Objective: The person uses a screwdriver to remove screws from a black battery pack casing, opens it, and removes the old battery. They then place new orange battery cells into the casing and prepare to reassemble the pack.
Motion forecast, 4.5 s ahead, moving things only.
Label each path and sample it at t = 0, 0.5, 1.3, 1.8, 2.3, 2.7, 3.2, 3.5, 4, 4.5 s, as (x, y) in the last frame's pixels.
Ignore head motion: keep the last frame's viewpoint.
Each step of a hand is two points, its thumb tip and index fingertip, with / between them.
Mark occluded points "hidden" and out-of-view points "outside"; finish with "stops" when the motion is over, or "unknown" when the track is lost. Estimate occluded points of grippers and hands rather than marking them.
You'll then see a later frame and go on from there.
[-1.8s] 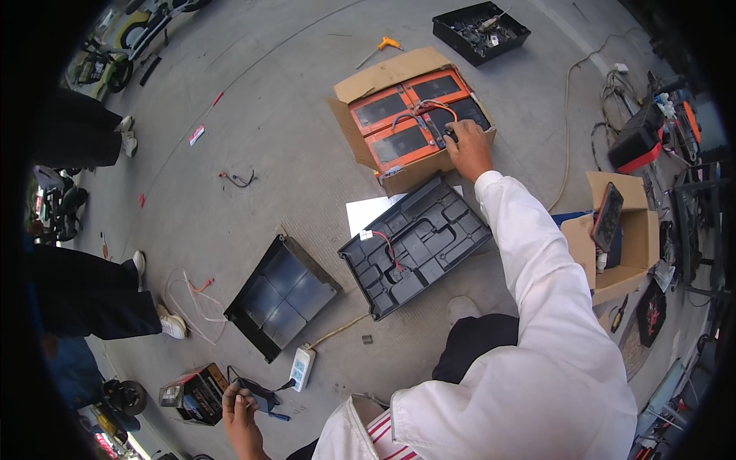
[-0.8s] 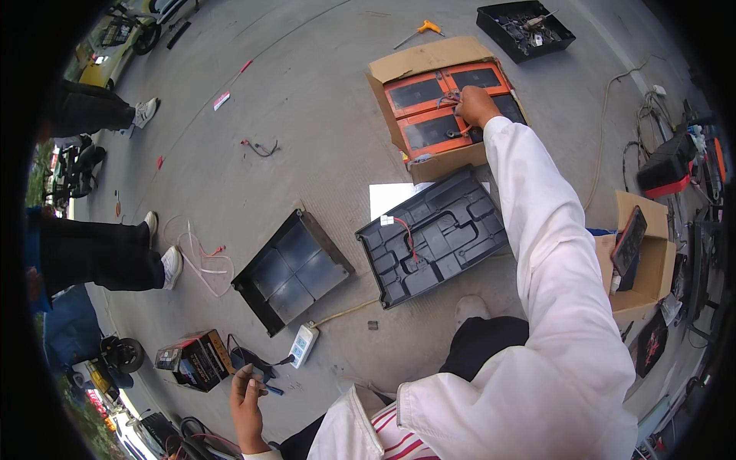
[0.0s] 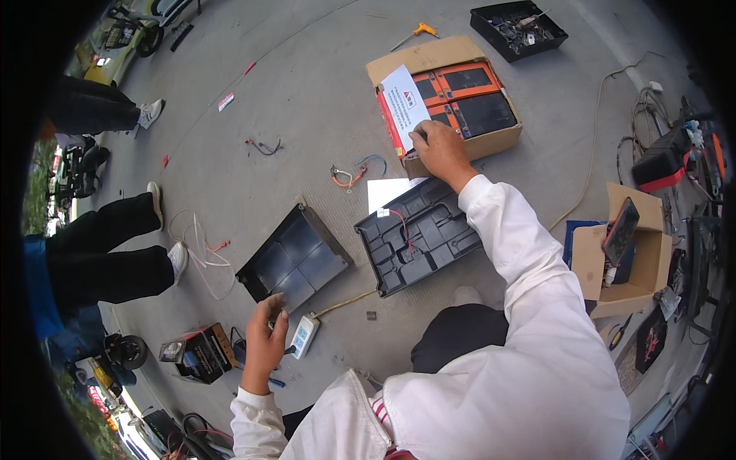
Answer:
orange-topped battery: (437, 122) (437, 122) (426, 136) (429, 137) (434, 130) (433, 132) stops
left hand: (285, 314)/(281, 296) (448, 158)/(457, 144) (426, 162)/(409, 120) (420, 150)/(410, 120) (419, 147)/(411, 116) (422, 156)/(412, 118) (389, 168)/(396, 147) (395, 157)/(403, 151) (401, 160)/(406, 154) (393, 170)/(389, 157)
right hand: (412, 136)/(419, 136) (451, 164)/(454, 156) (444, 151)/(432, 113) (445, 145)/(433, 114) (447, 139)/(434, 111) (447, 142)/(434, 111) (428, 163)/(427, 151) (405, 176)/(408, 163) (411, 165)/(411, 161) (411, 184)/(415, 176)

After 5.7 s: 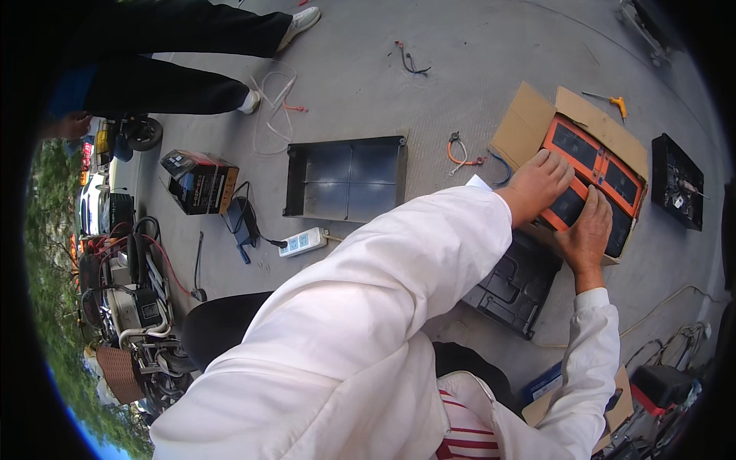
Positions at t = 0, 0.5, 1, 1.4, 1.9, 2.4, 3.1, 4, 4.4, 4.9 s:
orange-topped battery: (566, 205) (404, 257) (351, 271) (332, 251) (307, 179) (309, 174) (317, 167) (320, 169) (307, 176) (338, 177)
open black battery casing: (345, 179) (345, 179) (345, 179) (345, 179) (345, 179) (345, 179) (347, 184) (352, 186) (343, 187) (368, 189)
left hand: (549, 191)/(567, 166) (371, 273)/(402, 210) (336, 273)/(356, 241) (320, 255)/(331, 212) (295, 192)/(292, 154) (300, 189)/(300, 151) (304, 184)/(301, 144) (310, 187)/(318, 146) (290, 173)/(280, 144) (315, 224)/(312, 203)
right hand: (565, 225)/(593, 186) (413, 292)/(445, 230) (356, 295)/(375, 255) (345, 279)/(355, 227) (329, 194)/(313, 153) (328, 188)/(319, 149) (398, 220)/(407, 216) (406, 215)/(409, 212) (410, 212)/(413, 207) (425, 220)/(437, 203)

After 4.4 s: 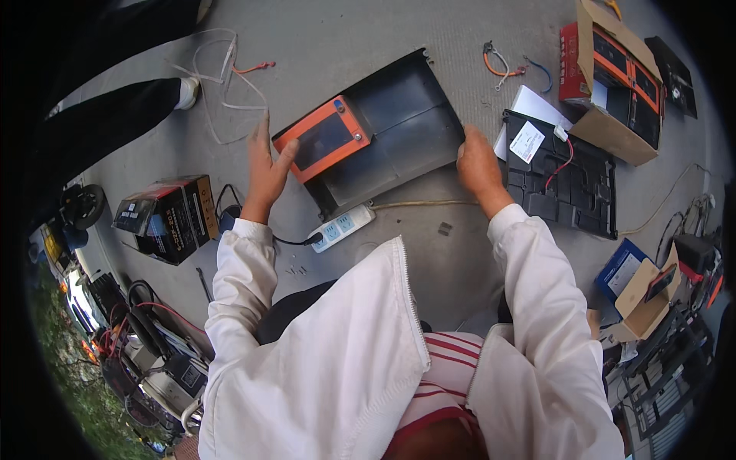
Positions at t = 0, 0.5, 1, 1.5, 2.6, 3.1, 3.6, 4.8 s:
orange-topped battery: (322, 139) (354, 126) (347, 127) (332, 132) (326, 134) (327, 131) (319, 135) (319, 135)
open black battery casing: (374, 136) (390, 133) (382, 120) (386, 128) (378, 138) stops
left hand: (299, 144)/(263, 114) (343, 193)/(327, 170) (338, 175)/(328, 163) (335, 176)/(328, 166) (334, 106)/(319, 87) (332, 85)/(328, 100) (278, 170)/(291, 171) (204, 282)/(207, 252)
right hand: (465, 142)/(465, 135) (485, 147)/(491, 124) (350, 149)/(306, 110) (342, 155)/(298, 109) (453, 136)/(456, 133) (457, 141)/(461, 129) (619, 214)/(615, 207) (597, 73)/(605, 30)

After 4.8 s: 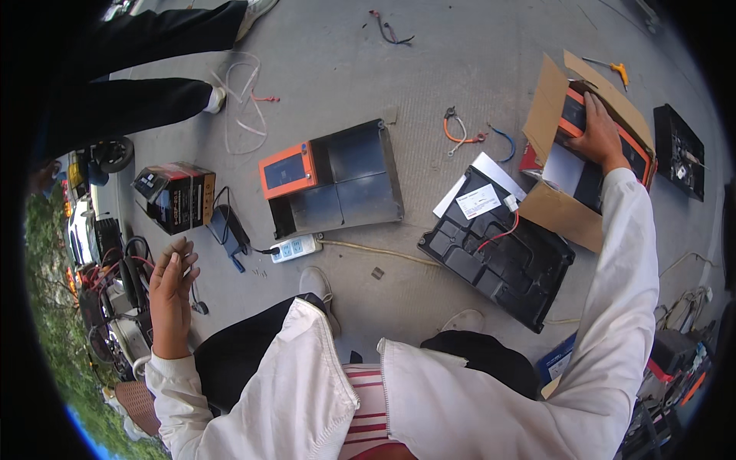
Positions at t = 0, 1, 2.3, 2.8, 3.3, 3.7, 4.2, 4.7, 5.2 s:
orange-topped battery: (581, 117) (570, 125) (301, 233) (294, 231) (299, 222) (305, 219) (304, 219) (305, 215) (298, 219)
left hand: (172, 256)/(182, 240) (241, 238)/(246, 226) (268, 214)/(277, 209) (275, 210)/(297, 207) (273, 213)/(294, 210) (291, 233)/(275, 202) (295, 248)/(294, 222) (296, 205)/(286, 176) (282, 222)/(284, 189)
right hand: (572, 140)/(587, 90) (574, 145)/(584, 101) (326, 246)/(295, 202) (313, 242)/(281, 205) (308, 238)/(282, 201) (379, 210)/(386, 199) (322, 237)/(333, 210) (403, 235)/(406, 209) (622, 219)/(628, 211)

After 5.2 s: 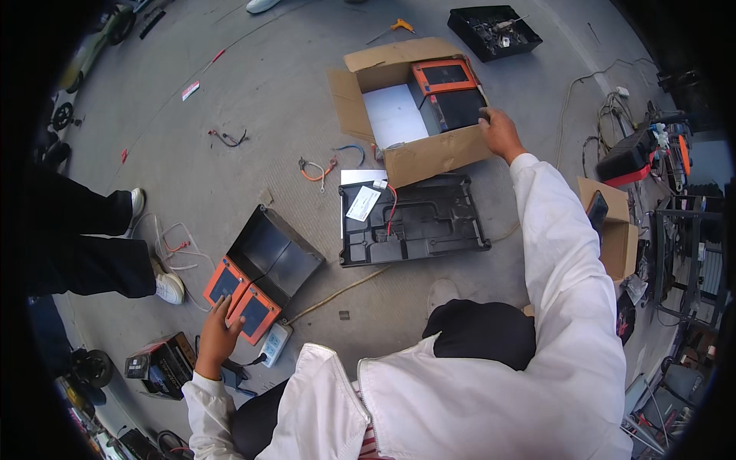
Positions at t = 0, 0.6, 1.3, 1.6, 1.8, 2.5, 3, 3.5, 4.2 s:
black battery: (460, 108) (455, 113) (415, 112) (420, 113) (402, 159) (305, 280) (252, 246) (255, 241) (258, 239)
left hand: (242, 321)/(228, 296) (217, 372)/(206, 355) (217, 392)/(208, 368) (226, 381)/(210, 357) (293, 326)/(258, 280) (318, 308)/(286, 251) (260, 270)/(234, 223) (259, 268)/(243, 215) (267, 260)/(259, 211)
right hand: (480, 119)/(482, 109) (455, 100)/(482, 95) (407, 112)/(431, 78) (425, 102)/(443, 65) (421, 144)/(431, 81) (314, 274)/(330, 226) (396, 212)/(386, 213) (398, 202)/(387, 205) (403, 202)/(391, 208)

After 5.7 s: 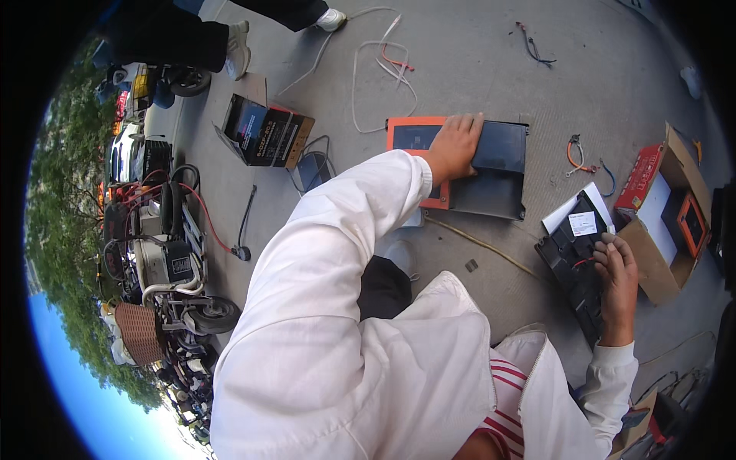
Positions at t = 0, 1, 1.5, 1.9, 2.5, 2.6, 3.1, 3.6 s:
black battery: (492, 146) (489, 153) (489, 153) (492, 143) (475, 145) stops
orange-topped battery: (690, 223) (690, 223) (690, 223) (690, 223) (690, 223) (690, 223) (678, 208) (673, 216)
left hand: (474, 171)/(480, 115) (474, 178)/(475, 126) (481, 186)/(476, 134) (473, 203)/(484, 158) (511, 172)/(517, 133) (515, 169)/(523, 134) (505, 242)/(503, 213) (408, 230)/(401, 200)
right hand: (612, 244)/(604, 236) (518, 172)/(506, 127) (505, 186)/(502, 136) (518, 188)/(514, 151) (616, 336)/(629, 326) (635, 313)/(651, 302) (678, 232)/(695, 202) (673, 235)/(691, 207)

